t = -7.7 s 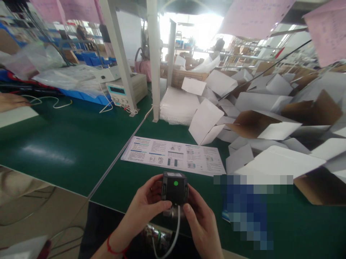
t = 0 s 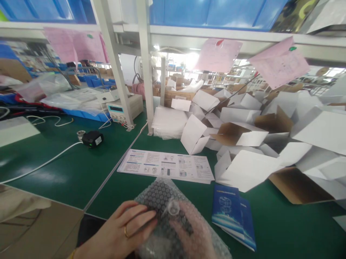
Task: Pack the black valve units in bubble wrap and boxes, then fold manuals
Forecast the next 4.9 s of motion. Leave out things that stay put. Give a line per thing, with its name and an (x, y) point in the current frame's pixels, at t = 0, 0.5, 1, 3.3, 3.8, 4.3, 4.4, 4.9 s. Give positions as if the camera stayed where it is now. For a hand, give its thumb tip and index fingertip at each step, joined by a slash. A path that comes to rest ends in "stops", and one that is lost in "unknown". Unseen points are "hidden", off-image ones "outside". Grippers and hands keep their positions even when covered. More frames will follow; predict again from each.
black valve unit with white cable: (164, 209) (164, 208) (166, 205) hidden hidden hidden (156, 217) (147, 211)
bubble wrap sheet: (172, 219) (181, 220) (178, 210) hidden hidden hidden (156, 215) (147, 209)
small white cardboard box: (195, 135) (195, 135) (195, 135) (195, 136) (160, 193) (148, 210) (147, 209) (139, 202)
left hand: (141, 228)/(157, 227) (157, 236)/(171, 240) (151, 231)/(167, 232) (194, 138)/(196, 136) (132, 189)/(136, 195) (123, 221)/(141, 224) (122, 220)/(136, 225) (107, 220)/(126, 214)
right hand: (174, 214)/(173, 205) (211, 226)/(200, 227) (186, 230)/(176, 231) unknown

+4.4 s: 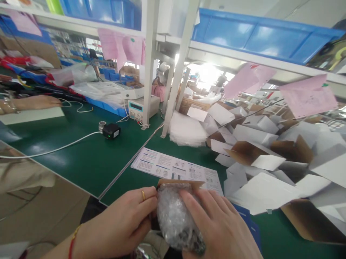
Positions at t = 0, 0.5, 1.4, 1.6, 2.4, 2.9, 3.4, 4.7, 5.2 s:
black valve unit with white cable: (177, 219) (167, 211) (173, 203) (174, 202) (173, 218) (169, 216) hidden hidden hidden
bubble wrap sheet: (177, 217) (167, 210) (173, 200) (173, 199) (173, 215) (169, 215) hidden hidden hidden
small white cardboard box: (173, 210) (169, 202) (175, 202) (177, 202) (174, 211) (172, 211) (174, 212) (170, 212) (168, 211)
left hand: (145, 215)/(159, 223) (136, 212)/(156, 210) (186, 229)/(186, 215) (184, 230)/(185, 216) (166, 229)/(165, 221) (139, 226)/(142, 205) (157, 221)/(164, 217) (159, 226)/(174, 216) (159, 229)/(167, 230)
right hand: (188, 230)/(180, 198) (178, 223)/(169, 206) (171, 233)/(176, 212) (183, 236)/(180, 223) (196, 209)/(187, 197) (193, 209)/(184, 196) (176, 215)/(170, 204) (172, 237)/(164, 214) (169, 238)/(167, 219)

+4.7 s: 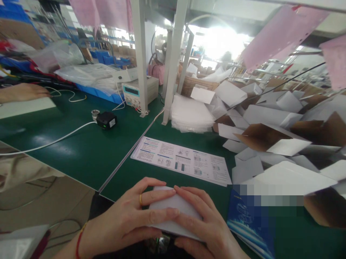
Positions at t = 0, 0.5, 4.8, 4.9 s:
black valve unit with white cable: (106, 120) (106, 120) (144, 195) (160, 206)
left hand: (160, 229)/(177, 216) (161, 229)/(170, 229) (139, 200)/(141, 176) (152, 212)/(156, 184)
right hand: (175, 236)/(166, 211) (173, 238)/(169, 216) (188, 212)/(183, 202) (189, 213)/(185, 199)

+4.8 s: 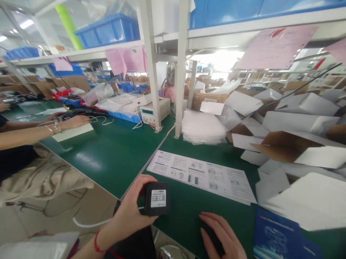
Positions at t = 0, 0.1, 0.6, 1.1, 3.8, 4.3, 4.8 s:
black valve unit with white cable: (157, 199) (168, 209) (191, 219) (189, 200) (177, 218) (183, 242) (183, 235)
left hand: (154, 209)/(156, 185) (166, 222)/(169, 194) (191, 237)/(186, 193) (190, 212)/(186, 186) (169, 200)/(169, 193) (180, 223)/(179, 207) (190, 232)/(186, 213)
right hand: (204, 229)/(199, 218) (205, 231)/(200, 215) (197, 233)/(198, 205) (191, 217)/(194, 211) (187, 256)/outside (189, 236)/(189, 247) outside

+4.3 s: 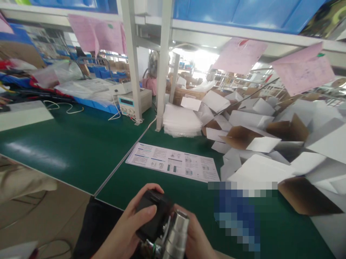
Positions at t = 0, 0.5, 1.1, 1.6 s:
black valve unit with white cable: (161, 222) (161, 215) (157, 207) (163, 205)
left hand: (158, 204)/(158, 192) (167, 211)/(164, 197) (154, 192)/(151, 185) (166, 204)/(158, 189)
right hand: (166, 216)/(166, 226) (171, 235)/(170, 254) (169, 218)/(163, 222) (174, 223)/(170, 233)

